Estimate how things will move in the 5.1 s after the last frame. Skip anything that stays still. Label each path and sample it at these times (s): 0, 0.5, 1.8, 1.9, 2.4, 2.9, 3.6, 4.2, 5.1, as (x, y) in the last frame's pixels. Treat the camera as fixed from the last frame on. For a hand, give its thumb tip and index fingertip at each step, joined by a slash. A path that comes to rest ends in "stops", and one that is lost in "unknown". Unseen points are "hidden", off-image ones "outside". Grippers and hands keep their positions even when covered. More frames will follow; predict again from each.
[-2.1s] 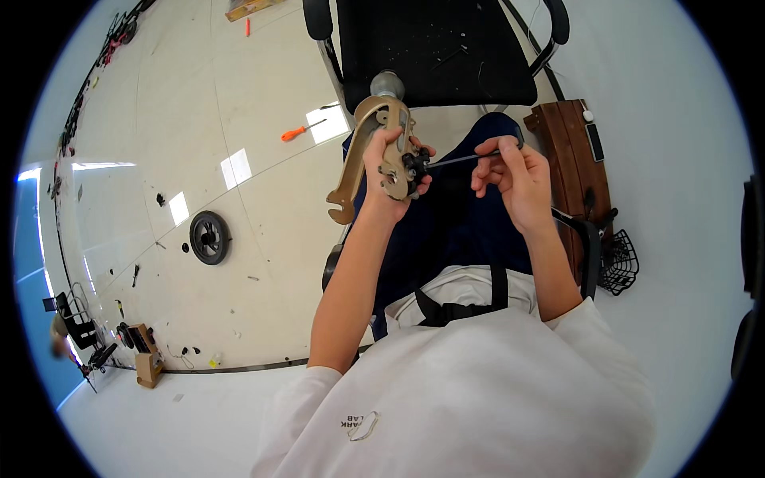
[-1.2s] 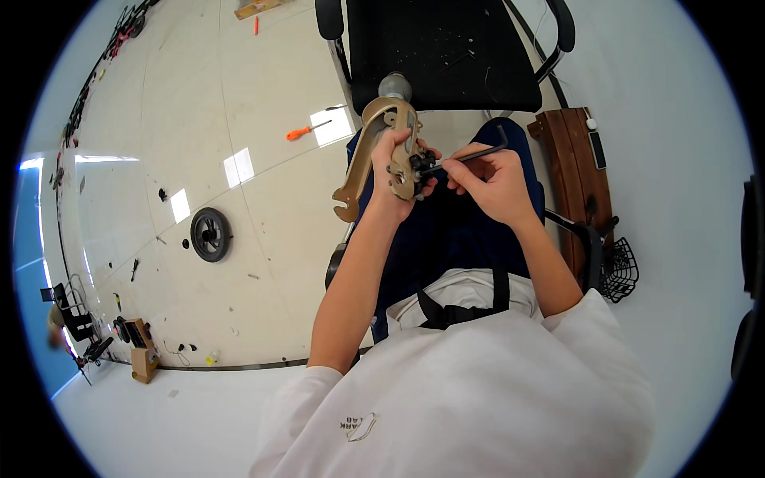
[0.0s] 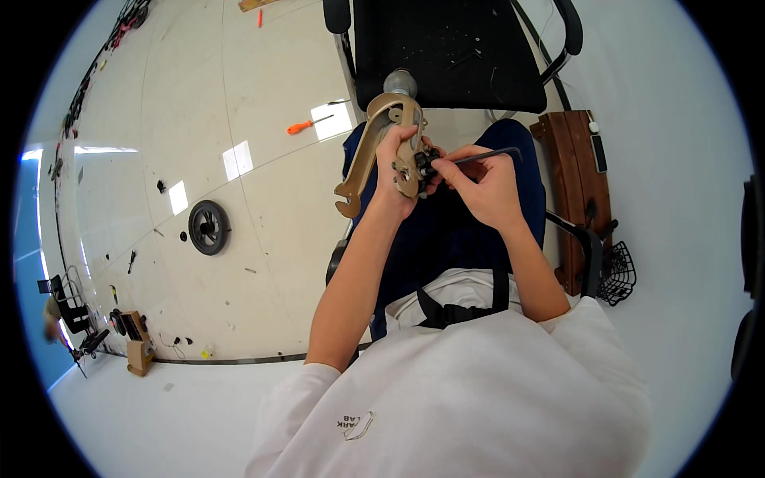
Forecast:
black L-shaped hex key: (478, 157) (473, 150) (468, 142) (461, 132) (464, 135) (462, 135) (457, 133) (459, 146) (459, 137)
right hand: (439, 169)/(440, 166) (444, 165)/(443, 157) (440, 158)/(437, 144) (434, 160)/(434, 142) (428, 155)/(430, 147) (432, 143)/(434, 132) (489, 124)/(476, 112) (507, 98)/(474, 96) (512, 111)/(477, 98)

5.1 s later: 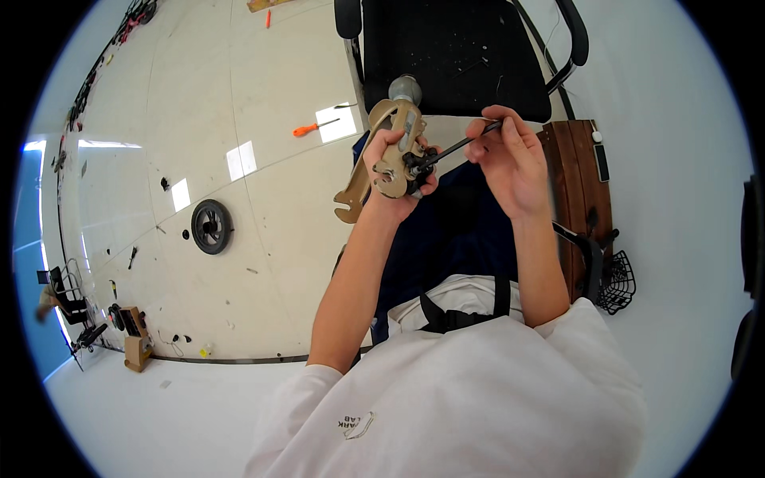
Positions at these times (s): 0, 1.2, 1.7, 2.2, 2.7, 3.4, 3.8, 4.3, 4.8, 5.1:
gold scooter fork with black brake caliper: (403, 143) (382, 134) (391, 128) (387, 131) (387, 132) (390, 128) (387, 129) (403, 141) (403, 142) (387, 135)
black L-shaped hex key: (460, 145) (453, 133) (472, 138) (462, 139) (461, 140) (449, 123) (456, 166) (462, 229) (451, 194) (443, 174)
left hand: (396, 132)/(424, 145) (406, 123)/(428, 140) (414, 117)/(437, 135) (409, 120)/(435, 136) (410, 119)/(435, 136) (414, 116)/(437, 133) (413, 121)/(437, 137) (400, 130)/(426, 143) stops
right hand: (513, 119)/(479, 106) (504, 103)/(474, 86) (522, 94)/(498, 87) (507, 99)/(490, 95) (504, 99)/(487, 108) (519, 95)/(501, 102) (530, 114)/(519, 112) (440, 176)/(434, 173) (437, 171)/(434, 162) (434, 171)/(432, 163)

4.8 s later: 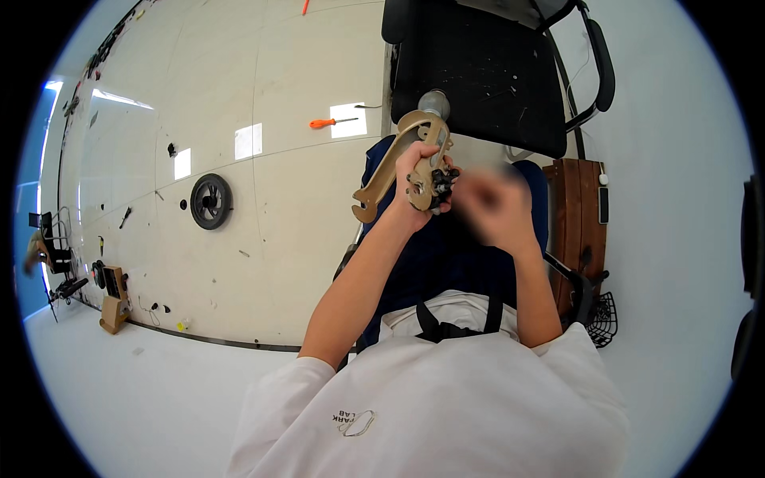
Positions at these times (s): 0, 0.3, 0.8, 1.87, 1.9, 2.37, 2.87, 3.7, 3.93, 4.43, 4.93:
gold scooter fork with black brake caliper: (430, 155) (414, 146) (411, 141) (426, 154) (428, 155) (412, 165) (423, 151) (423, 151) (427, 152) (425, 154) (418, 150)
black L-shaped hex key: (467, 213) (464, 193) (457, 161) (447, 234) (441, 230) (420, 145) (463, 172) (436, 229) (440, 254) (451, 203) (457, 171)
left hand: (430, 145)/(451, 166) (424, 145)/(447, 162) (436, 136)/(452, 160) (426, 142)/(445, 161) (426, 142)/(446, 161) (416, 135)/(446, 154) (421, 138)/(446, 157) (419, 142)/(439, 160) (429, 141)/(444, 157) (417, 143)/(438, 155) (412, 141)/(437, 159)
right hand: (459, 189)/(458, 181) (457, 189)/(455, 181) (462, 174)/(463, 171) (453, 212)/(445, 190) (449, 211)/(446, 192) (419, 166)/(403, 136) (473, 155)/(469, 171) (440, 252)/(427, 243) (424, 276)/(408, 257) (423, 250)/(408, 245) (467, 172)/(462, 166)

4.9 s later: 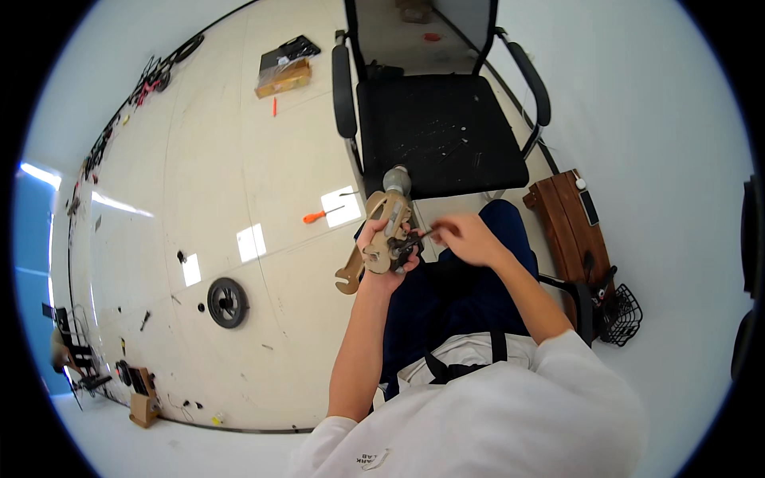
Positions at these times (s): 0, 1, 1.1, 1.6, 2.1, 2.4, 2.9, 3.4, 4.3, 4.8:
black L-shaped hex key: (428, 233) (432, 230) (443, 255) (435, 240) (437, 263) (439, 278) (438, 269) (439, 279) (422, 288) hidden
left hand: (382, 220)/(407, 229) (387, 216)/(410, 227) (386, 216)/(409, 227) (390, 217)/(413, 228) (398, 220)/(416, 232) (398, 219)/(417, 232) (397, 217)/(415, 230) (400, 217)/(418, 230) (400, 217)/(419, 227) (393, 217)/(411, 224)
right hand: (436, 232)/(432, 228) (434, 211)/(441, 223) (452, 257)/(460, 270) (425, 208)/(434, 213) (417, 223)/(408, 218) (449, 290)/(437, 297) (450, 271)/(440, 280) (448, 281)/(437, 290) (426, 273)/(425, 254) (407, 267)/(412, 252)

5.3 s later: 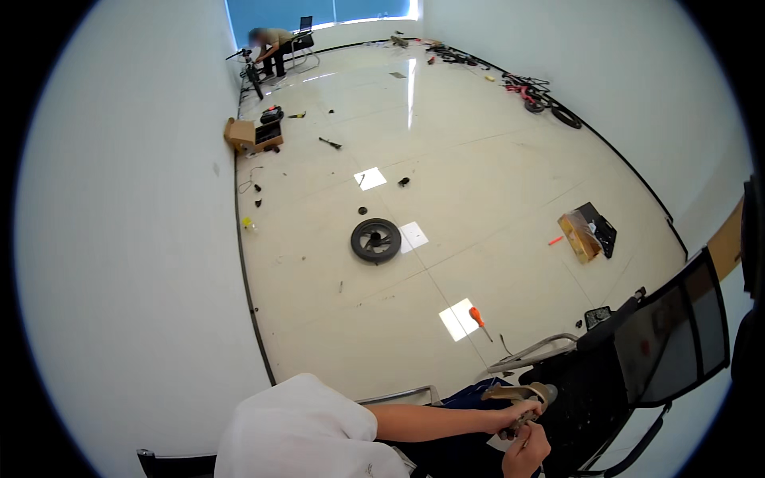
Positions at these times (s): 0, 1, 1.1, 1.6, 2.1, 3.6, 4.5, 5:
right hand: (522, 423)/(520, 421) (539, 436)/(528, 438) (534, 434)/(523, 439) (519, 442)/(518, 445) (628, 456)/(635, 444) (515, 444)/(513, 446) stops

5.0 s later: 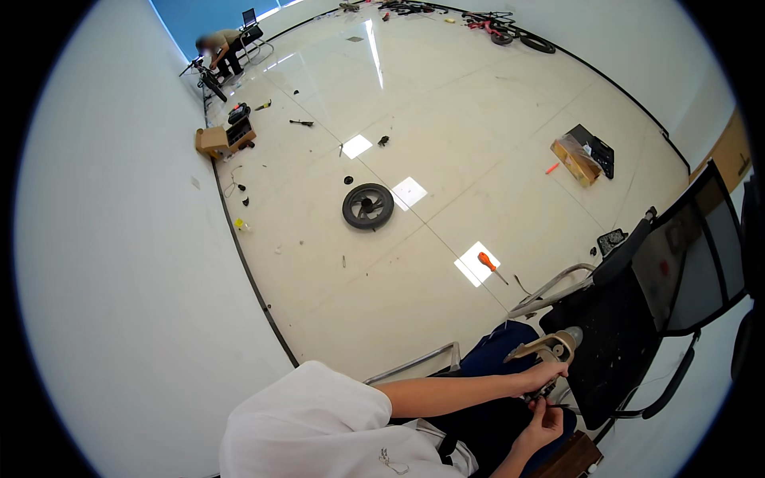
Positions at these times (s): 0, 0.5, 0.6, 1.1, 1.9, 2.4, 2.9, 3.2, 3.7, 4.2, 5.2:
black L-shaped hex key: (557, 405) (556, 403) (558, 408) (561, 397) (565, 379) (549, 389) hidden hidden hidden (524, 390) hidden
left hand: (566, 367)/(558, 381) (566, 368)/(557, 381) (565, 369)/(556, 381) (560, 362)/(556, 370) (558, 359)/(550, 377) (557, 358)/(550, 374) (559, 361)/(552, 377) (542, 358)/(542, 366) (549, 351)/(546, 367) stops
right hand: (544, 398)/(542, 403) (540, 399)/(538, 404) (539, 399)/(537, 403) (538, 401)/(540, 399) (542, 390)/(542, 387) (538, 390)/(546, 387) (555, 373)/(544, 383) (529, 370)/(529, 370) (486, 398)/(493, 395) (527, 403)/(524, 399) (531, 385)/(539, 377)

